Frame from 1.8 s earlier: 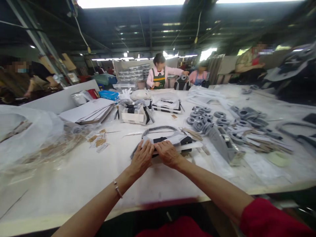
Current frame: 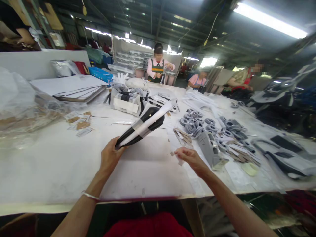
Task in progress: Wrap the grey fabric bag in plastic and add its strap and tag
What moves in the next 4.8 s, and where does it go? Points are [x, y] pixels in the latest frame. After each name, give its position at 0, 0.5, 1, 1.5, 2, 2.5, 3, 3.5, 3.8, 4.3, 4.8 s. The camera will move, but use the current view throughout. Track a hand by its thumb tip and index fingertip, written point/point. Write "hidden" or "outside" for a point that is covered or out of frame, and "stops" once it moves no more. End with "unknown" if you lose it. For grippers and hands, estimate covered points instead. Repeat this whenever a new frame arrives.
grey and black fabric bag: [143, 126] [143, 126] [143, 127] [143, 128] [144, 129] [143, 129] [144, 129] [139, 124] [131, 121] [128, 118] [130, 122]
long translucent wrapping strip: [174, 146] [160, 156] [154, 179] stops
translucent white wrapping strip: hidden hidden hidden hidden [191, 165] [190, 167] [203, 189] [171, 156] [146, 130] [171, 146] [173, 144]
left hand: [125, 144]/[121, 137] [126, 145]/[121, 138] [126, 145]/[121, 138] [126, 146]/[122, 138] [126, 146]/[121, 138] [126, 146]/[121, 138] [126, 146]/[121, 138] [124, 144]/[118, 138] [121, 143]/[115, 137] [118, 141]/[112, 137] [120, 141]/[112, 137]
right hand: [178, 153]/[178, 158] [155, 169]/[152, 173] [191, 147]/[191, 153] [179, 164]/[182, 160] [188, 160]/[191, 164] [188, 160]/[190, 165] [202, 179]/[205, 179] unknown

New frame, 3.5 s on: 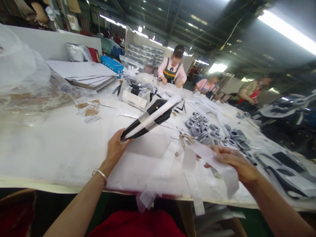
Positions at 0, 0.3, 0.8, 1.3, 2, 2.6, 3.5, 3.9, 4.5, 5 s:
grey and black fabric bag: [149, 119] [142, 114] [139, 111] [140, 116] [140, 114] [135, 114] [140, 111] [139, 113] [142, 112] [166, 139]
long translucent wrapping strip: [157, 179] [157, 179] [157, 179] [157, 179] hidden hidden [154, 148] [153, 152] [147, 164] [140, 178]
translucent white wrapping strip: [184, 156] [165, 126] [179, 146] [181, 144] [185, 141] [185, 141] [185, 141] [185, 141] [185, 141] hidden
left hand: [132, 137]/[127, 129] [130, 135]/[124, 128] [128, 133]/[121, 128] [129, 133]/[121, 128] [127, 134]/[120, 128] [126, 132]/[119, 128] [128, 134]/[121, 128] [128, 134]/[121, 128] [126, 136]/[121, 128] [143, 146]/[148, 140]

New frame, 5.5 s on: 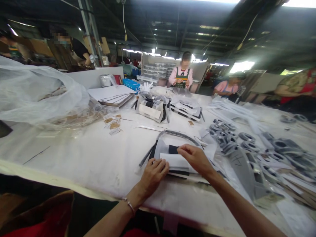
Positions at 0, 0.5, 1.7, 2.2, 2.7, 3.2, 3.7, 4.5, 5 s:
grey and black fabric bag: [179, 160] [176, 156] [184, 161] [183, 160] [182, 159] [185, 162] [183, 160] [186, 161] [191, 162]
long translucent wrapping strip: [172, 201] [172, 190] [170, 201] [169, 195] [169, 186] [169, 162] [181, 157] stops
left hand: [166, 170]/[170, 164] [167, 168]/[171, 162] [168, 171]/[173, 165] [168, 171]/[173, 165] [168, 172]/[173, 165] [170, 174]/[171, 163] [169, 170]/[170, 162] [171, 175]/[174, 168] [171, 170]/[174, 170]
right hand: [178, 151]/[177, 154] [170, 142]/[171, 136] [177, 160]/[174, 157] [172, 137]/[172, 140] [170, 129]/[170, 131] [172, 165]/[170, 166] [169, 166]/[170, 168] [167, 208]/[168, 202] [176, 190]/[174, 195]

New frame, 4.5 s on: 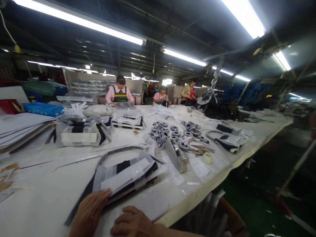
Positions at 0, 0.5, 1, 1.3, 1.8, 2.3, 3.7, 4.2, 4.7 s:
long translucent wrapping strip: [100, 179] [100, 179] [97, 195] [99, 191] [105, 184] [107, 183] [111, 179] stops
piece of clear tape: hidden hidden hidden hidden hidden hidden hidden [189, 159] [163, 171]
left hand: [106, 205]/[111, 193] [107, 199]/[112, 195] [103, 202]/[109, 196] [110, 195]/[103, 189] [105, 190]/[106, 185] [111, 200]/[113, 195] [118, 200]/[118, 189] [118, 199]/[117, 188] [118, 201]/[117, 190]
right hand: outside [110, 220]/[110, 228] [111, 185]/[110, 189] [113, 184]/[115, 188] [116, 185]/[116, 189] [117, 185]/[117, 187] [180, 152]/[181, 154] [187, 154]/[190, 159] unknown

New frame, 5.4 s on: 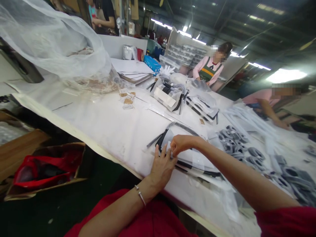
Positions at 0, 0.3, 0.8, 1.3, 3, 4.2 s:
grey and black fabric bag: [190, 157] [189, 156] [188, 155] [188, 156] [182, 150] [187, 154]
left hand: [174, 162]/[177, 156] [172, 162]/[176, 156] [172, 161]/[176, 155] [172, 161]/[176, 154] [169, 158]/[178, 147] [160, 152]/[162, 142]
right hand: [176, 155]/[177, 155] [174, 154]/[176, 153] [169, 150]/[173, 147] [175, 148]/[174, 151] [190, 167]/[189, 155] [214, 187]/[215, 180]

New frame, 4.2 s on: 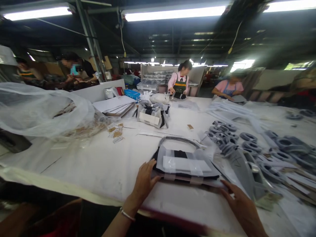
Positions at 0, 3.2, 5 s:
grey and black fabric bag: [184, 165] [178, 157] [171, 167]
long translucent wrapping strip: [170, 165] [167, 157] [158, 171]
left hand: [157, 174]/[156, 162] [156, 140]/[155, 150] [120, 135]/[117, 137]
right hand: [221, 190]/[221, 181] [199, 150]/[200, 155] [193, 153]/[192, 154]

